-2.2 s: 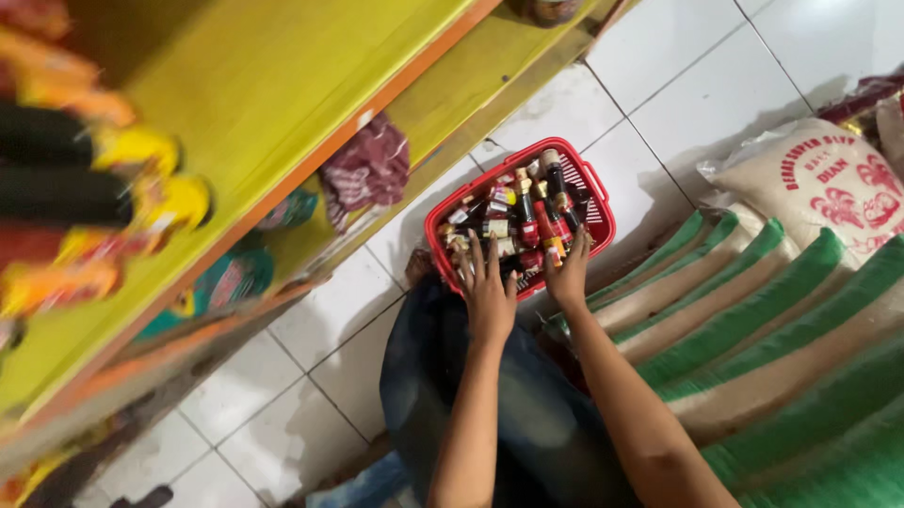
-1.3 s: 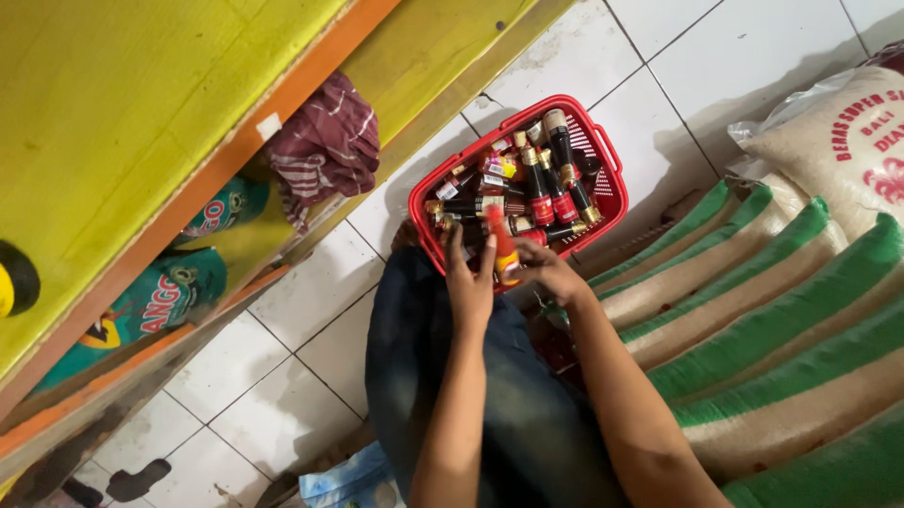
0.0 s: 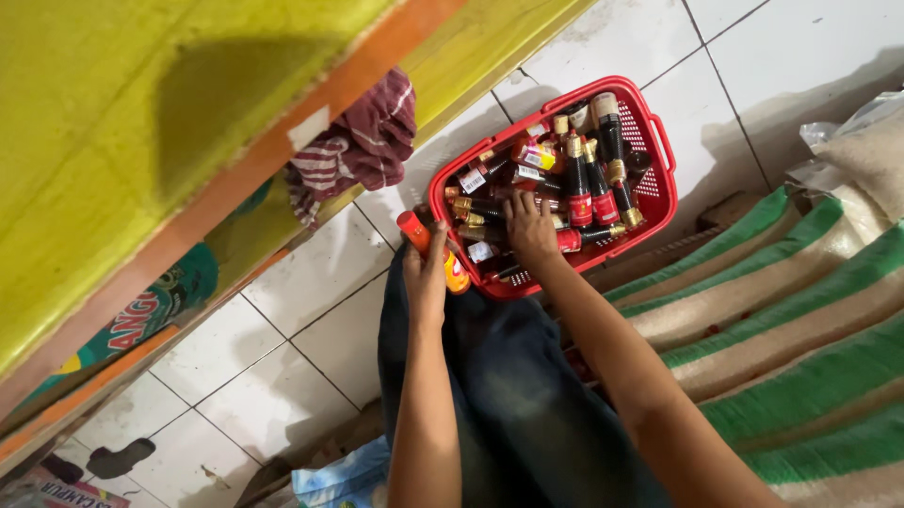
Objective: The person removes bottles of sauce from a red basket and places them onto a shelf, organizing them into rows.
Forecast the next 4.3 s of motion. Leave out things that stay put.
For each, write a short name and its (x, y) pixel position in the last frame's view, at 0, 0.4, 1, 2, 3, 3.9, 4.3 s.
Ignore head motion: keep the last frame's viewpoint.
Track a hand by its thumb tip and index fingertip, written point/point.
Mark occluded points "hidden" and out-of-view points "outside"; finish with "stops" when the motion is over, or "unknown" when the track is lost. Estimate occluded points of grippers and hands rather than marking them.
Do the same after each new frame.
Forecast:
orange chili sauce bottle with yellow label: (436, 254) (436, 244) (443, 245) (444, 251) (465, 250) (461, 232) (474, 199)
brown sauce bottle with gold neck and cream label: hidden (517, 225) (517, 225) (517, 225) (517, 225) (517, 225) (530, 192)
left hand: (439, 226)/(445, 230) (437, 217)/(444, 222) (439, 217)/(447, 215) (407, 218)/(454, 218) (472, 227)/(447, 216) (468, 211)/(455, 200) (485, 208)/(474, 198)
right hand: (511, 224)/(508, 194) (549, 254)/(565, 212) (541, 263)/(567, 208) (547, 259)/(570, 203) (521, 237)/(565, 193) (547, 229)/(531, 199) (533, 228)/(531, 187)

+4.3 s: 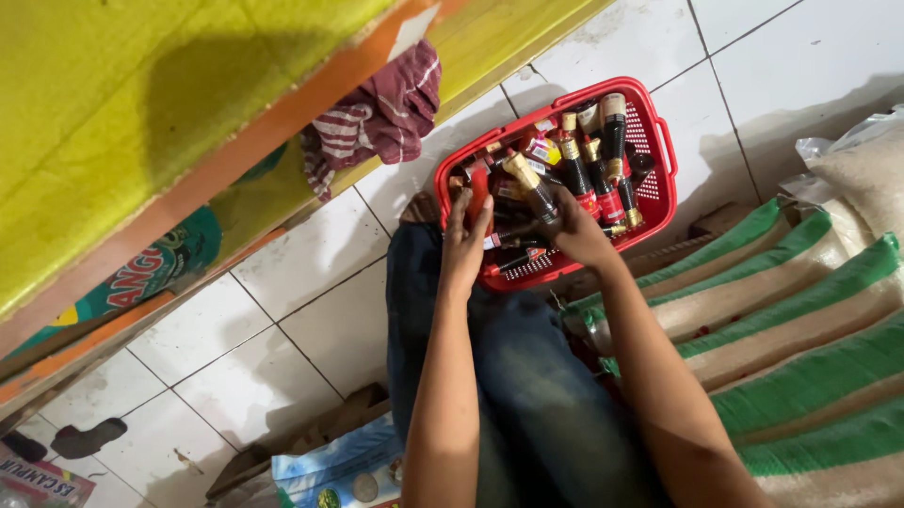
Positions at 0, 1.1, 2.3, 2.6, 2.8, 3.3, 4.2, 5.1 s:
red plastic shopping basket: (555, 185) (555, 185) (546, 204) (553, 212) (569, 231) (620, 254) outside hidden
brown sauce bottle with gold neck and cream label: (537, 192) (453, 222) hidden hidden hidden hidden hidden hidden
left hand: (488, 205)/(474, 192) (481, 215)/(462, 206) (441, 245)/(424, 235) (443, 242)/(427, 230) (451, 229)/(439, 216) (440, 266)/(425, 258) (300, 403)/(278, 353) unknown
right hand: (534, 229)/(535, 186) (499, 209)/(496, 165) (638, 183)/(648, 176) (641, 201)/(653, 200) (647, 245)/(658, 248) (711, 268)/(721, 272) outside unknown

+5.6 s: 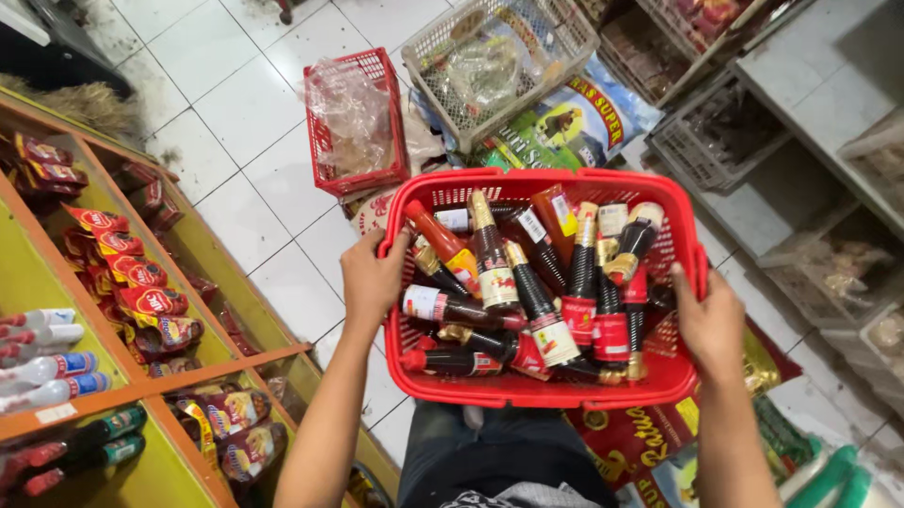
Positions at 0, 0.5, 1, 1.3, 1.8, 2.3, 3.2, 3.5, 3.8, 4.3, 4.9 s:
red plastic shopping basket: (544, 289) (548, 262) (546, 258) (535, 243) (531, 240) (523, 279) stops
brown sauce bottle with gold neck and cream label: (490, 254) (490, 254) (490, 254) (490, 254) (490, 254) (490, 254) (490, 254) (490, 254) (490, 254) (490, 254) (454, 302)
ribbed brown sauce bottle with red cap and white label: (456, 309) (456, 309) (456, 309) (456, 309) (456, 309) (459, 305) (412, 326) (417, 334) (437, 313) (357, 314) (355, 327)
dark sauce bottle with gold cap and cream label: (541, 308) (541, 308) (541, 308) (541, 308) (541, 308) (523, 281) (501, 290) (516, 292) stops
left hand: (404, 232)/(393, 241) (419, 212)/(408, 221) (416, 215)/(406, 231) (404, 235)/(398, 242) (401, 228)/(394, 237) (431, 289)/(425, 270) (435, 343)/(427, 292) (455, 336)/(428, 287) (421, 297)/(426, 287) (361, 292)/(382, 276) (376, 306)/(383, 288)
right hand: (677, 271)/(689, 279) (672, 237)/(691, 246) (669, 228)/(688, 241) (648, 182)/(666, 185) (636, 176)/(661, 178) (543, 295)/(546, 276) (551, 320)/(551, 291) (487, 364)/(490, 298) (481, 356)/(478, 306) (498, 308)/(516, 264) (472, 342)/(487, 319)

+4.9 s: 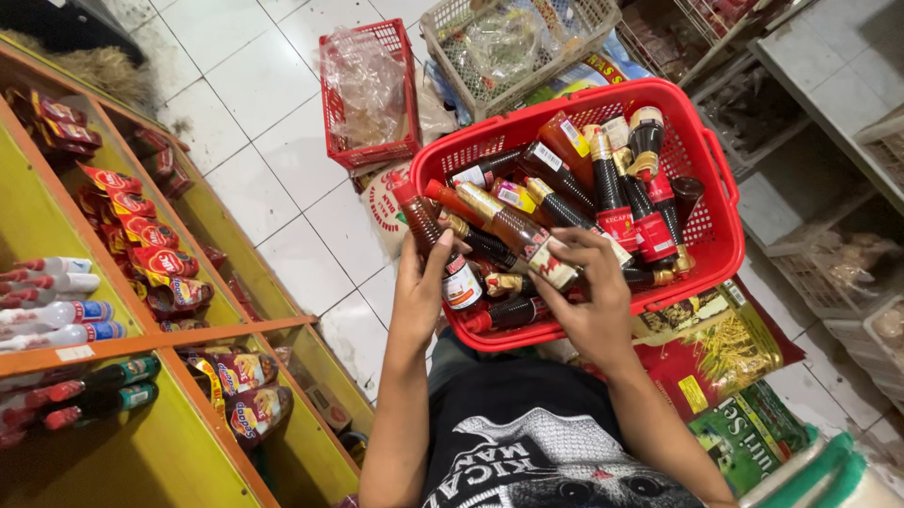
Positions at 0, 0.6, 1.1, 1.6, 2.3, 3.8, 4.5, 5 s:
brown sauce bottle with gold neck and cream label: (523, 236) (689, 189) (535, 220) (535, 220) hidden (514, 212) (601, 134) (500, 222)
ribbed brown sauce bottle with red cap and white label: (436, 243) (417, 243) (432, 254) (446, 262) (464, 264) (392, 287) (387, 297) (383, 300)
ribbed brown sauce bottle with red cap and white label: (561, 175) (561, 175) (561, 175) (568, 153) (532, 235) (426, 302) (429, 305) (442, 302)
left hand: (445, 236)/(449, 222) (425, 231)/(441, 226) (444, 241)/(456, 238) (460, 251)/(467, 244) (468, 253)/(480, 241) (432, 299)/(403, 266) (431, 305)/(398, 269) (435, 305)/(403, 275)
right hand: (537, 277)/(557, 252) (679, 234)/(730, 218) (627, 227)/(653, 198) (552, 180)/(558, 131) (570, 322)/(537, 293) (521, 262)/(533, 229) (621, 176)/(639, 144) (513, 255)/(524, 217)

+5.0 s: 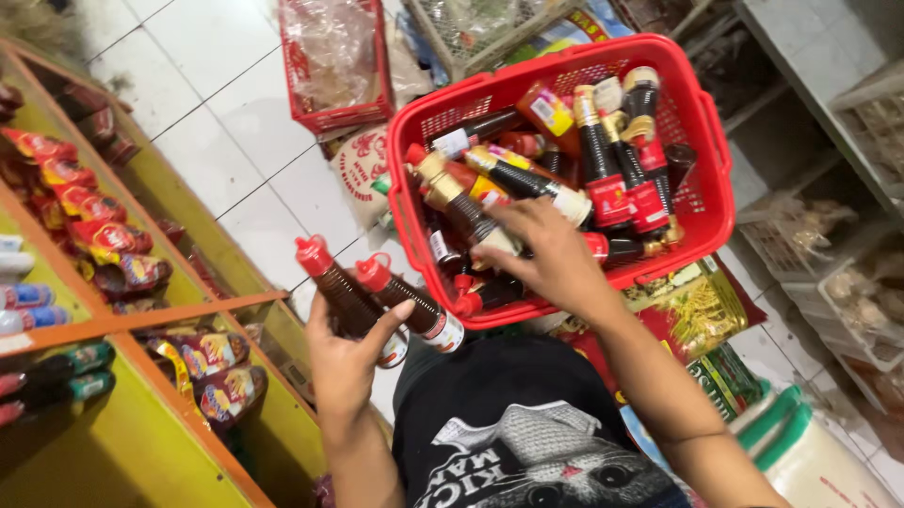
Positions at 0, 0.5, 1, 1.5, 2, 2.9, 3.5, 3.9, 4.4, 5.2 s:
brown sauce bottle with gold neck and cream label: (469, 214) (490, 236) stops
ribbed brown sauce bottle with red cap and white label: (350, 302) (353, 300) (353, 291) (393, 267) (391, 264) (396, 266) (383, 261) (361, 273) (306, 296) (518, 237)
ribbed brown sauce bottle with red cap and white label: (411, 305) (414, 307) (416, 299) (450, 280) (447, 278) (453, 280) (444, 276) (422, 281) (375, 299) (564, 257)
dark sauce bottle with gold cap and cream label: (531, 185) (547, 190) (513, 206) stops
dark ribbed bottle with gold neck and red tip: (640, 103) (640, 103) (640, 103) (640, 103) (640, 103) (644, 130) (682, 154) (706, 145) (707, 156) (692, 152)
dark soy bottle with red label and gold cap: (636, 179) (636, 179) (636, 179) (622, 181) (560, 175) stops
dark soy bottle with red label and gold cap: (658, 183) (658, 183) (658, 183) (658, 183) (682, 174) (616, 291) stops
left hand: (405, 307)/(368, 276) (405, 306)/(369, 274) (404, 296)/(371, 266) (444, 281)/(413, 246) (442, 278)/(411, 242) (449, 279)/(419, 235) (439, 274)/(404, 235) (417, 283)/(382, 246) (365, 300)/(324, 269) (571, 264)/(545, 216)
right hand: (485, 247)/(495, 205) (577, 206)/(552, 205) (574, 222)/(586, 181) (616, 218)/(638, 197) (668, 200)/(687, 177) (636, 159)/(646, 110) (709, 168)/(665, 136) (683, 171)/(717, 114) (693, 166)/(716, 122) (572, 315)/(588, 237)

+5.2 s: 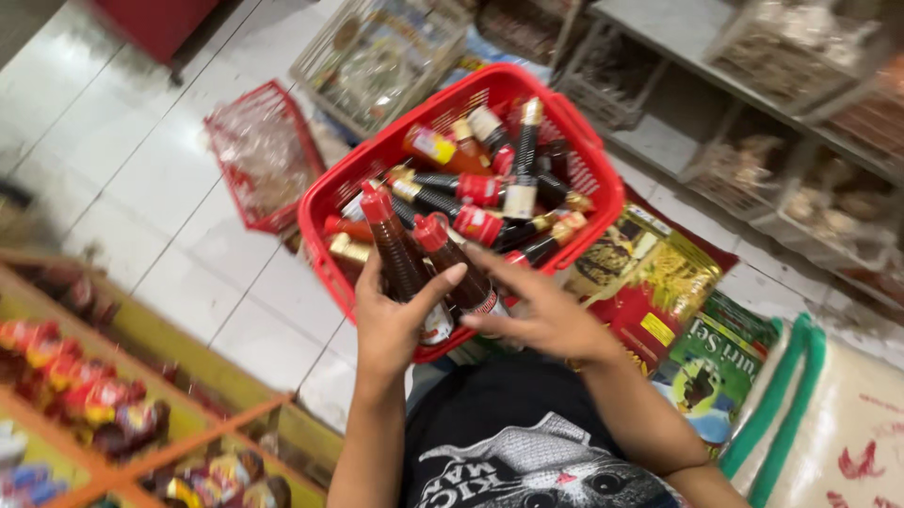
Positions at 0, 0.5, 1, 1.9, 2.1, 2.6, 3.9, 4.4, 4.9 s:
ribbed brown sauce bottle with red cap and white label: (404, 262) (469, 256) (388, 362) outside outside outside outside outside outside
ribbed brown sauce bottle with red cap and white label: (458, 268) (592, 225) (486, 305) outside outside outside outside outside outside
left hand: (454, 272)/(425, 238) (445, 228)/(481, 225) (351, 339)/(380, 318) outside outside outside outside outside outside
right hand: (472, 316)/(465, 245) (575, 255)/(565, 218) (490, 341)/(461, 303) outside outside outside outside outside outside

